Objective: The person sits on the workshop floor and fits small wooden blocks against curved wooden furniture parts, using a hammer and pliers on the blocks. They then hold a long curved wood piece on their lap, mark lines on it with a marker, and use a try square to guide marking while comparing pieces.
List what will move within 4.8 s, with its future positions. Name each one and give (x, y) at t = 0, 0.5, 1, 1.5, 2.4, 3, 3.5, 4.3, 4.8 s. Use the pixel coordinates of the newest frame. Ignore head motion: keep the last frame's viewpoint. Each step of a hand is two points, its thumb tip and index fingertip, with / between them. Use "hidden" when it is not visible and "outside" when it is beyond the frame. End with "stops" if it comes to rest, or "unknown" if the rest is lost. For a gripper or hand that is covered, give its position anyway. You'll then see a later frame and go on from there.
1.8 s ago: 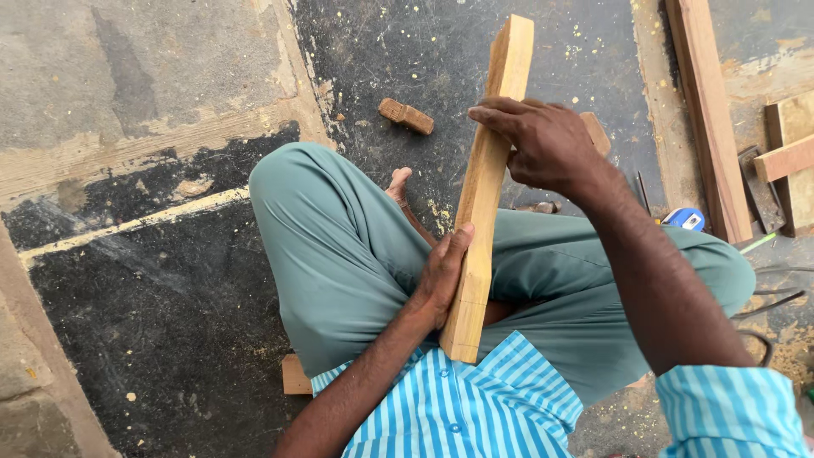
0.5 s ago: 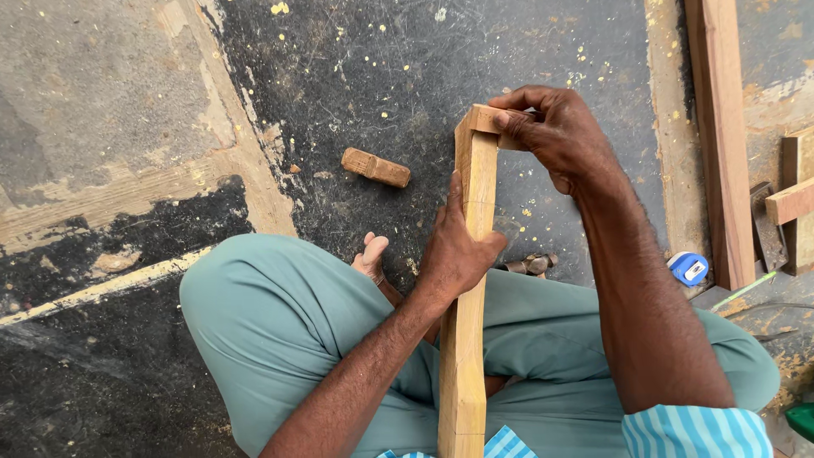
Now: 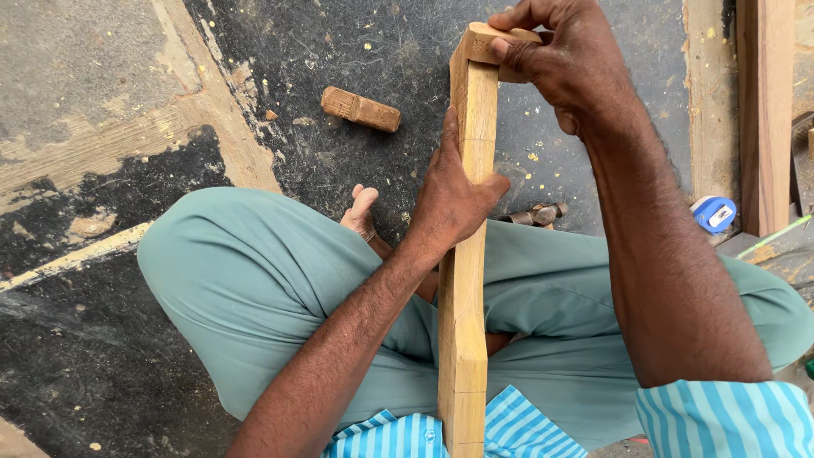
curved pale wooden furniture leg: (467, 248) (464, 243) (461, 232) (462, 241) (462, 223) (453, 203) (467, 217) (447, 37) (474, 33)
straight reddish-brown wooden plank: (767, 89) (767, 89) (767, 89) (767, 89) (767, 89) (767, 89) (767, 89) (767, 89) (710, 75)
light wooden marking gauge block: (496, 48) (489, 99) (481, 117) (480, 145) (586, 156) (547, 191) (547, 177) (591, 156) (708, 231)
left hand: (504, 185)/(445, 112) (499, 199)/(449, 125) (500, 204)/(440, 134) (499, 197)/(441, 126) (486, 211)/(440, 133) (468, 222)/(440, 148) (490, 260)/(432, 196) (460, 54)/(412, 5) (409, 104)/(364, 46)
right hand: (490, 44)/(491, 29) (469, 121)/(481, 94) (455, 141)/(481, 118) (457, 140)/(480, 115) (592, 153)/(589, 139) (554, 188)/(548, 179) (551, 172)/(547, 163) (604, 149)/(591, 135) (695, 197)/(754, 171)

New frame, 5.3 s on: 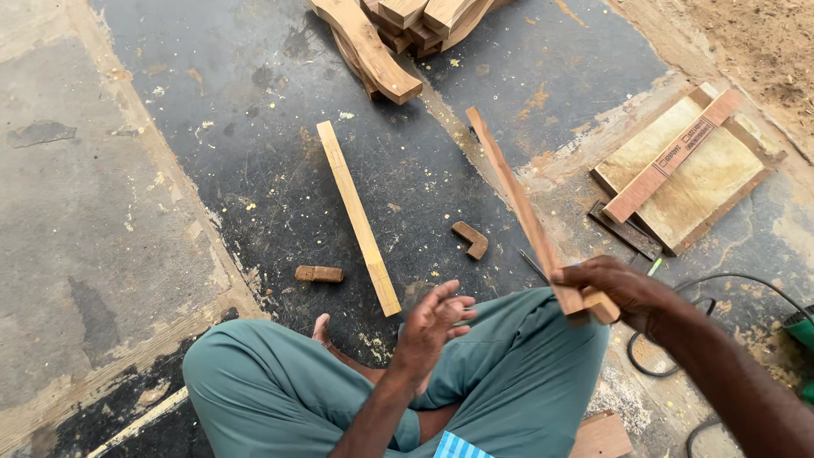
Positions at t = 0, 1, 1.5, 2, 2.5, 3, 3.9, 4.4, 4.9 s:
straight reddish-brown wooden plank: (528, 214) (430, 317) (441, 300) (430, 319) (423, 321) (421, 315) (427, 303) (424, 309) (419, 312)
light wooden marking gauge block: (600, 307) (448, 266) (450, 243) (434, 319) (433, 304) (432, 302) (448, 314) (438, 300) (508, 298)
left hand: (456, 305)/(455, 285) (451, 355)/(425, 310) (459, 311)/(430, 278) (460, 387)/(457, 369) (460, 395)/(451, 368) (459, 388)/(448, 359) (473, 407)/(438, 360) (464, 406)/(438, 360) (469, 396)/(432, 343)
right hand: (564, 276)/(570, 287) (456, 263)/(447, 256) (457, 232)/(443, 230) (420, 335)/(432, 318) (417, 331)/(435, 317) (412, 325)/(431, 308) (432, 333)/(451, 316) (422, 333)/(442, 313) (502, 260)/(502, 275)

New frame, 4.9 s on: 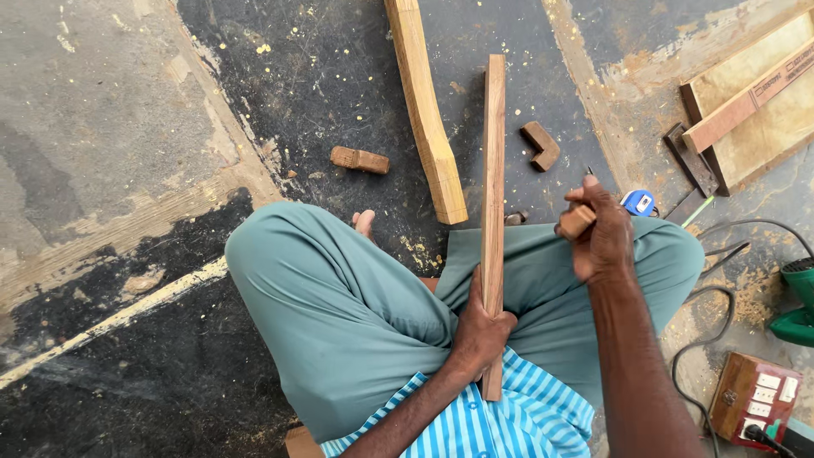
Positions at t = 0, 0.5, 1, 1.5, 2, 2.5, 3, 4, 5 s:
straight reddish-brown wooden plank: (493, 226) (547, 205) (599, 79) (610, 102) stops
light wooden marking gauge block: (576, 223) (574, 240) (604, 146) (500, 170) (509, 262) outside outside outside outside
brown stepped wooden gauge block: (360, 160) (360, 160) (392, 171) (425, 182) (511, 181) outside outside outside outside
L-shaped wooden gauge block: (541, 145) (541, 145) (541, 145) (523, 140) (499, 132) (458, 120) outside hidden hidden
left hand: (511, 313)/(476, 256) (539, 272)/(534, 245) (358, 169)/(352, 150) (433, 163)/(433, 173) (466, 163)/(474, 142) (490, 196)/(514, 84) outside unknown
right hand: (586, 182)/(572, 197) (547, 208)/(545, 182) (594, 115)/(609, 78) (492, 165)/(487, 171) (494, 224)/(501, 181) outside outside outside outside

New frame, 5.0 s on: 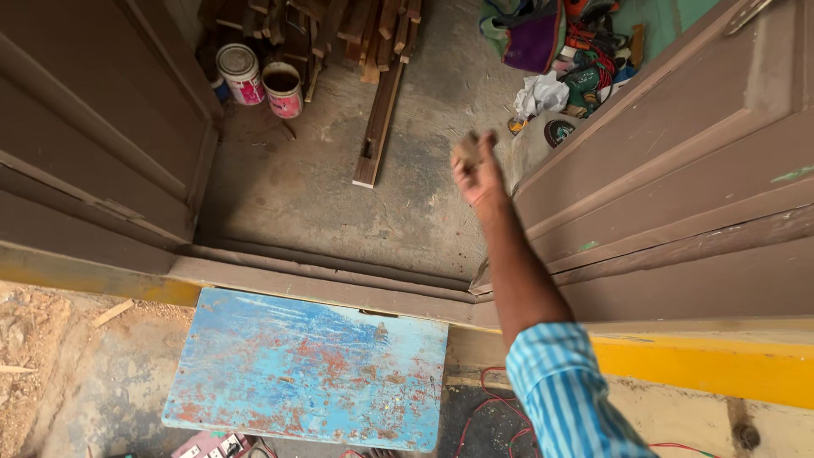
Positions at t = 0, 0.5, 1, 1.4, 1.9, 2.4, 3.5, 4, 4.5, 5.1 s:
right hand: (477, 131)/(465, 149) (443, 262)/(445, 263) outside outside outside outside outside outside outside outside

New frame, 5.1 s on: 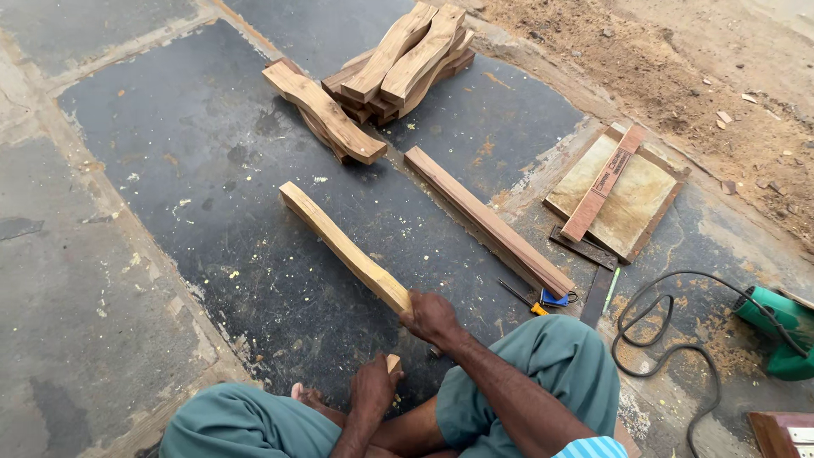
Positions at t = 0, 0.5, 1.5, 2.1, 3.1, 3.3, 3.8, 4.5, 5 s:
curved pale wooden furniture leg: (356, 258) (336, 259) (304, 312) (306, 312) (292, 327) (308, 344) (298, 340) stops
L-shaped wooden gauge block: (393, 364) (379, 379) (411, 324) (415, 315) (425, 322) (434, 333) (436, 342) stops
left hand: (401, 374)/(383, 359) (364, 341)/(347, 334) (313, 384)/(357, 368) (316, 385)/(362, 368) (321, 386)/(369, 377) (338, 409)/(383, 399) stops
right hand: (403, 314)/(412, 301) (372, 336)/(383, 312) (415, 331)/(413, 317) (425, 310)/(417, 309) (438, 313)/(424, 314) (447, 321)/(434, 327) (449, 328)/(436, 334) stops

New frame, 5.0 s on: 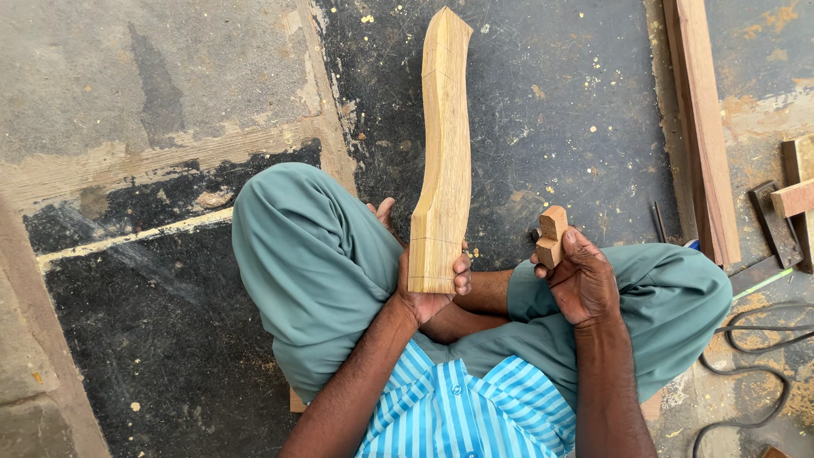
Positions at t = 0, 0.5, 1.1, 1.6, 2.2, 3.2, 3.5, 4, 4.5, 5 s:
curved pale wooden furniture leg: (445, 153) (449, 152) (442, 156) (443, 157) (472, 152) (476, 143) (471, 141) (469, 139) (478, 198) (475, 254)
L-shaped wooden gauge block: (551, 237) (547, 235) (535, 266) (528, 264) (475, 265) (479, 235) (477, 220) (475, 226) (511, 235) (478, 292)
left hand: (421, 232)/(464, 246) (424, 230)/(466, 249) (424, 229)/(465, 238) (423, 234)/(463, 240) (451, 226)/(483, 246) (454, 219)/(484, 224) (453, 217)/(485, 221) (449, 215)/(482, 219) (457, 273)/(480, 281) (495, 188)/(440, 155)
right hand: (572, 230)/(550, 227) (564, 234)/(540, 227) (550, 265)/(533, 247) (542, 263)/(525, 249) (452, 285)/(481, 259) (453, 263)/(480, 238) (455, 251)/(482, 231) (451, 251)/(478, 226) (484, 201)/(509, 221) (466, 257)/(496, 265)

